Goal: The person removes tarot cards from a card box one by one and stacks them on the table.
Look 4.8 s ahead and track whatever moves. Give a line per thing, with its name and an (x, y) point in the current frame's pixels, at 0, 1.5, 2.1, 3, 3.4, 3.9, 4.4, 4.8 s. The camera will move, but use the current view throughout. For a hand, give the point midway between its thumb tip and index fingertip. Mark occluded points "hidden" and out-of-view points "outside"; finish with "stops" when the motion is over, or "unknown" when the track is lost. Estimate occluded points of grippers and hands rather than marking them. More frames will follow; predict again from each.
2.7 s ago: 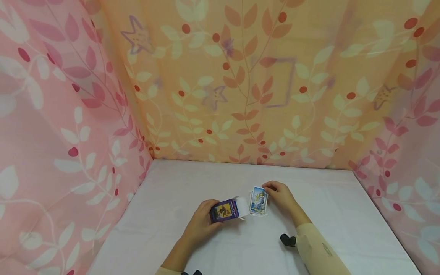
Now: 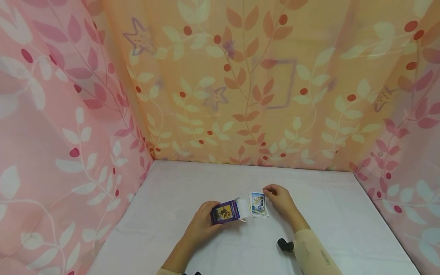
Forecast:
right hand: (263, 191) (260, 207) (253, 213) (244, 219) stops

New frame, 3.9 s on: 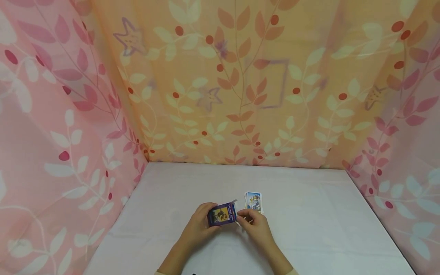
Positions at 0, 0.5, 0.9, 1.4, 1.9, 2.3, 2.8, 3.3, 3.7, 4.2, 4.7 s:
blue tarot card with a yellow moon: hidden hidden hidden (236, 212) (237, 211) (239, 209) (242, 208) (244, 206) (247, 206) (251, 204) (255, 203)
right hand: (236, 218) (236, 219) (237, 219) (239, 218) (243, 216) (246, 212) (252, 209) (257, 207) (260, 205) (266, 202) (269, 200)

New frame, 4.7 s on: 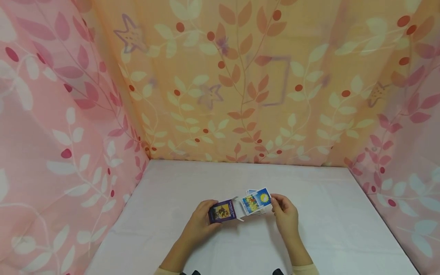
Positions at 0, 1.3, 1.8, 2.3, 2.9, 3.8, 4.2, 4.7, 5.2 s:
right hand: (271, 198) (270, 189) (262, 187) (259, 186) stops

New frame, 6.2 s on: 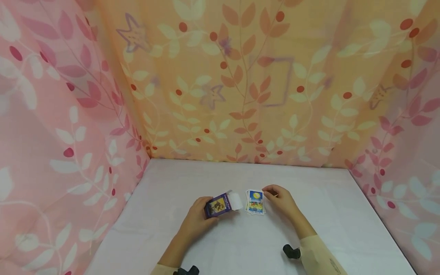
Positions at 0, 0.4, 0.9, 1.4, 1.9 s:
right hand: (263, 193) (266, 196) (268, 200) (272, 203) (276, 206)

